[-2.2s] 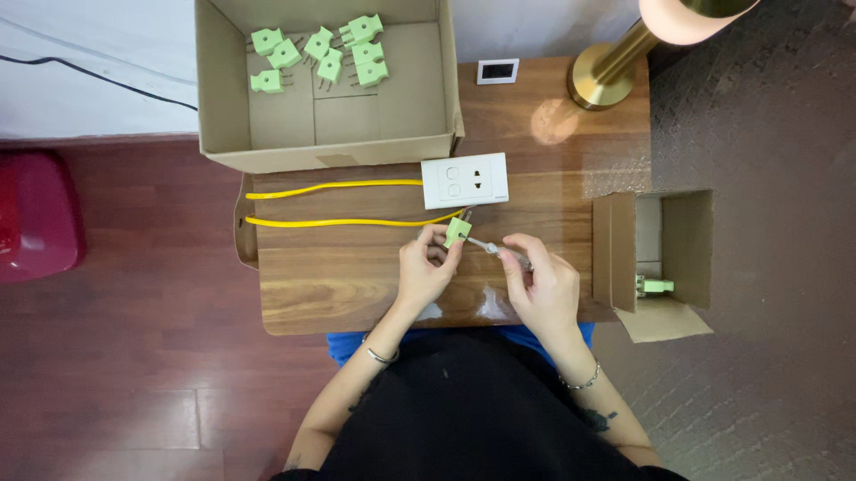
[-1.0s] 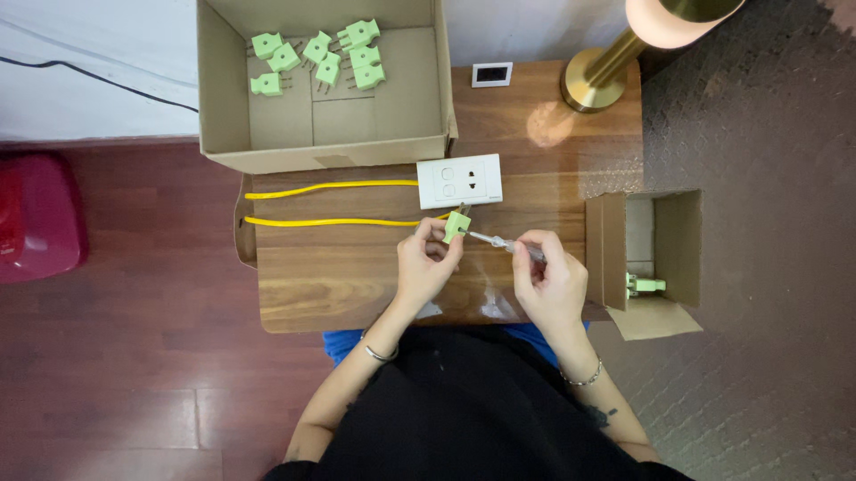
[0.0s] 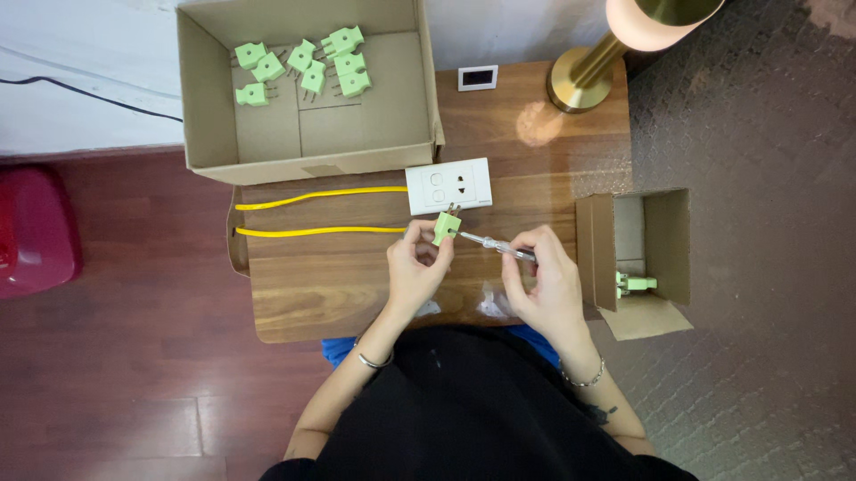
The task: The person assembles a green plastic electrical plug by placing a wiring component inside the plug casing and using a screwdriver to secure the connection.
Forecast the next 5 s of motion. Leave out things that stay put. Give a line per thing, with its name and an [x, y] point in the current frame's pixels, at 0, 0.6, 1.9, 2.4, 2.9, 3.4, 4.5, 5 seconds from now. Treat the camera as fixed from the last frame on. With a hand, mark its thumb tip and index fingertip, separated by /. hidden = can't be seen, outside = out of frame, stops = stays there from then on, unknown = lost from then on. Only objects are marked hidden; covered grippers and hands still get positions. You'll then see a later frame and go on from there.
right hand: [505, 253]/[511, 247] [497, 258]/[503, 247] [492, 250]/[503, 253] [497, 257]/[497, 251] [495, 260]/[492, 253] [496, 257]/[496, 251] [489, 257]/[496, 247] [487, 258]/[496, 253]

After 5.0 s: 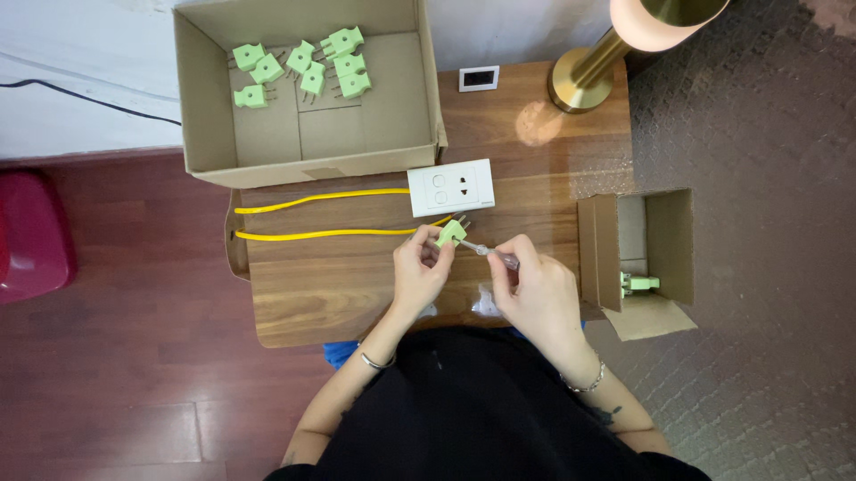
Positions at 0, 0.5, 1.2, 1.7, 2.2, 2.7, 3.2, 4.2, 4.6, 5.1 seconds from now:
green plastic plug: [451, 234] [457, 234] [483, 240] [681, 273] [666, 272] [654, 272] [644, 271] stops
clear-handled screwdriver: [490, 253] [500, 252] [524, 199] stops
green plastic plug: [354, 84] [354, 84] [354, 84] [354, 84] [354, 84] [354, 84] [354, 84] [361, 91] [368, 83] [440, 205]
left hand: [448, 245]/[448, 239] [454, 245]/[453, 236] [482, 249]/[488, 237] [674, 278]/[677, 263] [654, 265]/[653, 269] [653, 273]/[655, 282] [604, 257]/[600, 240] [330, 91]/[346, 80] [359, 92]/[353, 83] [447, 222]/[440, 189]
right hand: [491, 261]/[500, 256] [501, 255]/[512, 257] [525, 214]/[534, 219] [520, 217]/[531, 218] stops

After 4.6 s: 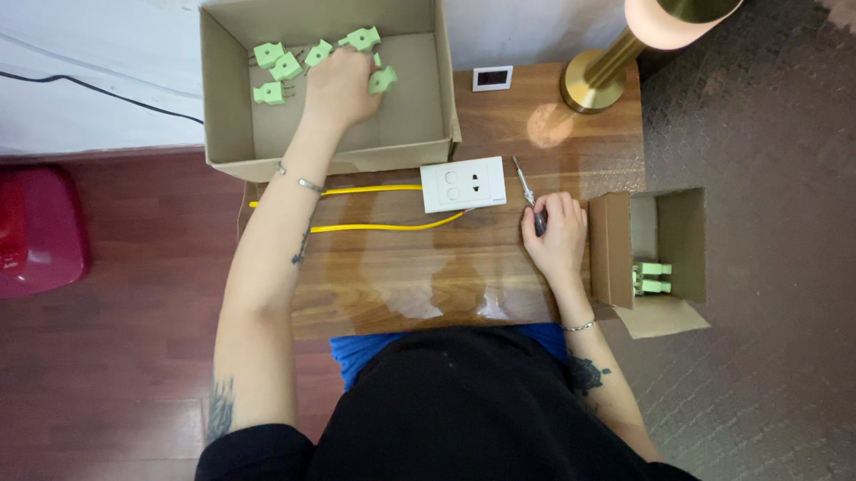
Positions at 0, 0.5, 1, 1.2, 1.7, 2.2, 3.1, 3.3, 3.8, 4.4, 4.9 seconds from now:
clear-handled screwdriver: [528, 195] [528, 196] [529, 197] [530, 196] [529, 196] [529, 200] [511, 233] [507, 228] [500, 226] [486, 230] [486, 235]
green plastic plug: [383, 80] [452, 197] [469, 239] stops
left hand: [374, 88]/[368, 80] [459, 214]/[452, 181] [471, 253]/[464, 233] [473, 252]/[467, 231] [475, 252]/[467, 231] [473, 248]/[465, 229] [477, 249]/[468, 229] [477, 248]/[467, 227] [476, 248]/[467, 227] stops
right hand: [530, 210]/[538, 213] [528, 214]/[538, 216] [528, 213]/[538, 215] [528, 214]/[538, 214] [528, 213]/[539, 210] [528, 219]/[544, 217] [496, 232]/[512, 225] [490, 227]/[504, 223] [483, 225]/[500, 225] [467, 234]/[478, 229] [471, 238]/[479, 232]

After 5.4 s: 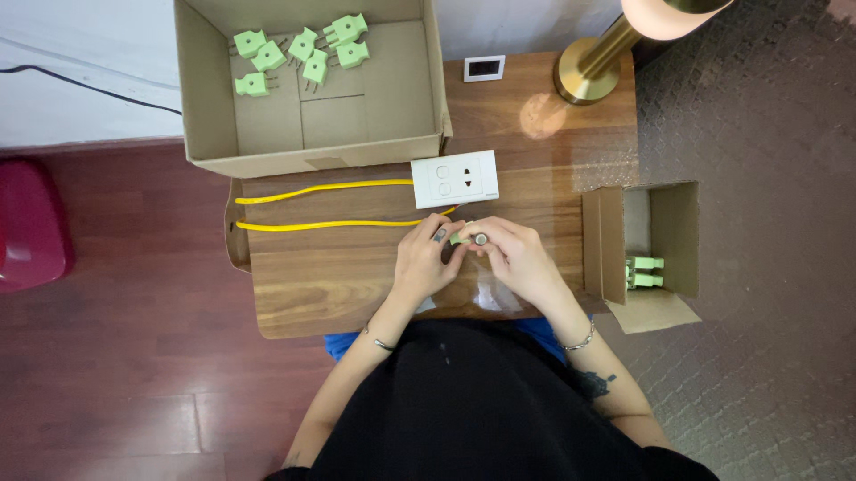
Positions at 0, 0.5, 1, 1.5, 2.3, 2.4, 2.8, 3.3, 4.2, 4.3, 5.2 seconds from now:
right hand: [474, 236]/[463, 238] [464, 242]/[478, 231] [481, 225]/[461, 225] [458, 237]/[457, 225] [475, 227]/[453, 223] [483, 223]/[454, 214] [451, 243]/[463, 228] [462, 244]/[458, 214] [459, 249]/[468, 230] [459, 250]/[466, 232] [451, 246]/[461, 231]

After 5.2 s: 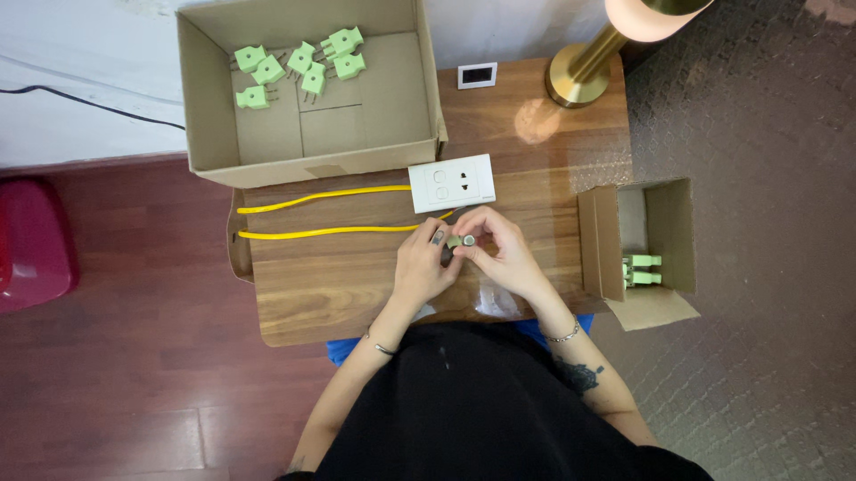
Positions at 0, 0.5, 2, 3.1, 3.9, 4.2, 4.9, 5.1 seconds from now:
clear-handled screwdriver: [467, 240] [470, 240] [529, 179] stops
right hand: [449, 248]/[459, 232] [462, 246]/[459, 232] [522, 221]/[516, 217] [494, 236]/[486, 229] [468, 265]/[469, 242] stops

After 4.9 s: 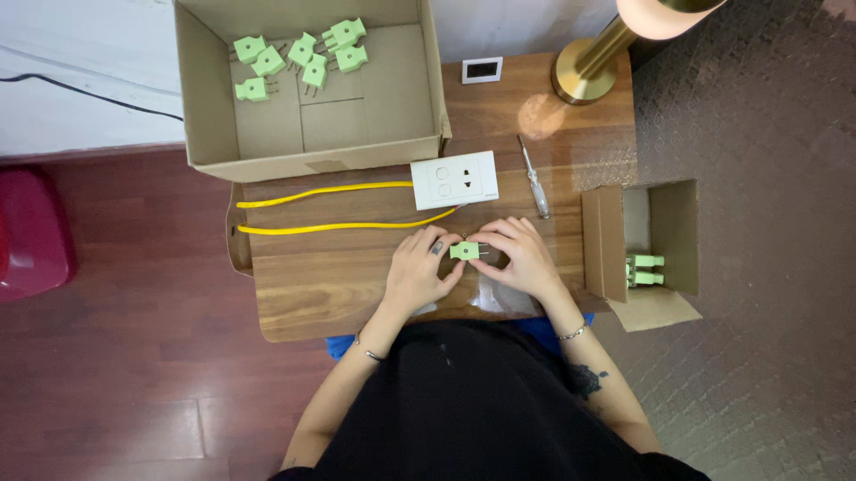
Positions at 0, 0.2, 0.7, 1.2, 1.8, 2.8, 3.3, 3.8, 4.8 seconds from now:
right hand: [470, 261]/[471, 240] [471, 260]/[472, 240] [493, 236]/[492, 217] [493, 233]/[487, 220] [486, 236]/[482, 225] [493, 232]/[485, 227] [500, 233]/[495, 230] [489, 245]/[488, 244] [503, 236]/[504, 236]

